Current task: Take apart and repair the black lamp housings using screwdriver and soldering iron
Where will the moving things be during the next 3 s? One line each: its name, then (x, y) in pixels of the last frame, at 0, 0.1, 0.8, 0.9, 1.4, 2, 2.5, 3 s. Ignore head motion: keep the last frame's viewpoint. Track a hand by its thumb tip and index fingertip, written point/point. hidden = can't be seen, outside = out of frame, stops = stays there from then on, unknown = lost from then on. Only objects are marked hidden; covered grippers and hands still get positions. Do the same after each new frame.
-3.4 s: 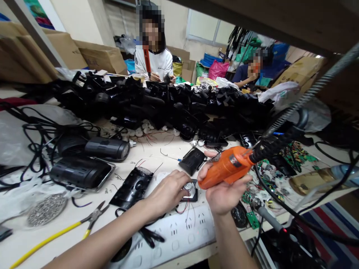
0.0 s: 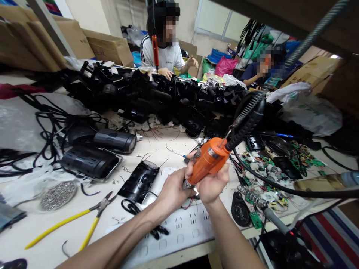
orange electric screwdriver: (209, 161) (210, 160) (209, 159) (225, 161) (231, 166) (229, 164) (236, 156) (236, 156)
right hand: (229, 163)/(193, 160) (230, 162)/(194, 157) (237, 159)/(192, 159) (256, 165)/(201, 158) (262, 171)/(210, 160) (260, 166)/(210, 158) (225, 176)/(230, 164) (196, 197)/(192, 178)

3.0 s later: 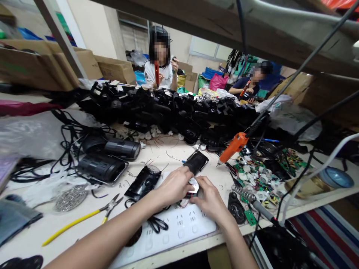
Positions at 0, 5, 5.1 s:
left hand: (192, 184)/(195, 180) (192, 194)/(196, 193) (190, 192)/(195, 193)
right hand: (195, 196)/(191, 179) (191, 182)/(196, 174) (196, 189)/(196, 182)

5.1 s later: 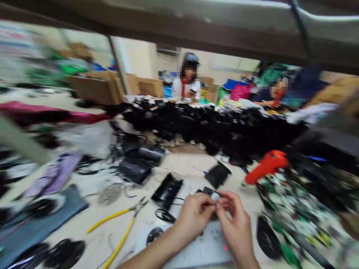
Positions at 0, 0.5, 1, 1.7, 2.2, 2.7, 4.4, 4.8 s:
black square LED module with white lens and wires: (212, 197) (216, 197) (217, 199) (214, 199) (214, 200) (216, 200) (216, 202) (217, 203)
grey and black soldering iron: (307, 249) (307, 249) (307, 249) (307, 249) (307, 249) (307, 249) outside (256, 261)
left hand: (214, 208)/(219, 210) (218, 208)/(217, 212) (218, 210)/(214, 212) (208, 206)/(209, 210) (206, 213)/(206, 218) (215, 209)/(212, 214) (212, 218)/(214, 223) (213, 218)/(214, 224)
right hand: (220, 206)/(220, 197) (221, 207)/(222, 197) (221, 211)/(221, 202) (218, 212)/(212, 193) (219, 211)/(209, 193) (220, 208)/(218, 192) outside/(267, 263) (245, 254)/(246, 249)

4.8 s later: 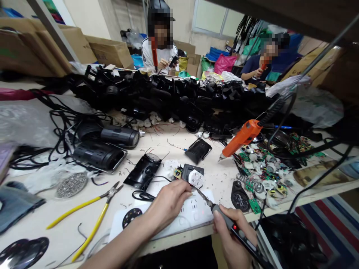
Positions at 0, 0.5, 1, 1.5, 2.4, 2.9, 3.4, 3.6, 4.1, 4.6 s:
grey and black soldering iron: (225, 219) (222, 215) (221, 215) (241, 231) (211, 185) (207, 185) (206, 186) (203, 189) (200, 188) (203, 191)
left hand: (190, 191)/(191, 196) (190, 190)/(191, 196) (191, 190)/(191, 196) (188, 192)/(190, 198) (177, 163)/(174, 169) (170, 158)/(166, 162) (184, 173)/(183, 168) (188, 175)/(181, 178) (181, 184)/(179, 184) (189, 183)/(184, 187)
right hand: (216, 215)/(218, 210) (213, 211)/(215, 206) (211, 212)/(214, 207) (230, 223)/(231, 217) (196, 182)/(195, 169) (193, 175)/(194, 167) (191, 175)/(192, 167) (190, 178)/(191, 168) (190, 180)/(190, 169) (197, 183)/(192, 172)

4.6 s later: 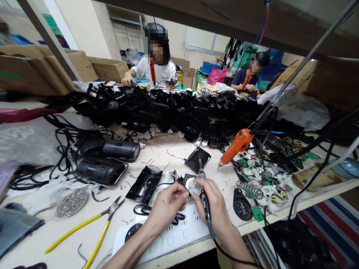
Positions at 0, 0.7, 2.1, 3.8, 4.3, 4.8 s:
grey and black soldering iron: (205, 200) (208, 202) (285, 261) hidden hidden (214, 231)
left hand: (191, 193)/(186, 197) (196, 196)/(190, 199) (188, 195)/(186, 200) (185, 192)/(184, 200) stops
right hand: (198, 193)/(194, 182) (196, 191)/(196, 183) (265, 234)/(263, 231) unknown

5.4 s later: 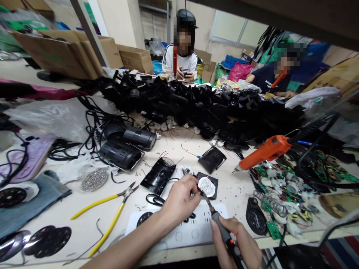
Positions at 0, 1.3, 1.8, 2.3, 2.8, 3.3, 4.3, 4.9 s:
grey and black soldering iron: (224, 231) (222, 235) (222, 233) (225, 238) (240, 242) (236, 244) (223, 235) (219, 232)
left hand: (195, 193)/(196, 199) (196, 194)/(196, 199) (196, 193)/(196, 200) (195, 193)/(196, 198) (198, 190)/(200, 191) (199, 191)/(198, 197) stops
right hand: (217, 222)/(218, 222) (216, 224)/(215, 226) (215, 223)/(214, 225) (219, 228)/(219, 231) (233, 232)/(234, 233) (228, 231)/(230, 235) (217, 224)/(216, 227) (213, 220)/(212, 222)

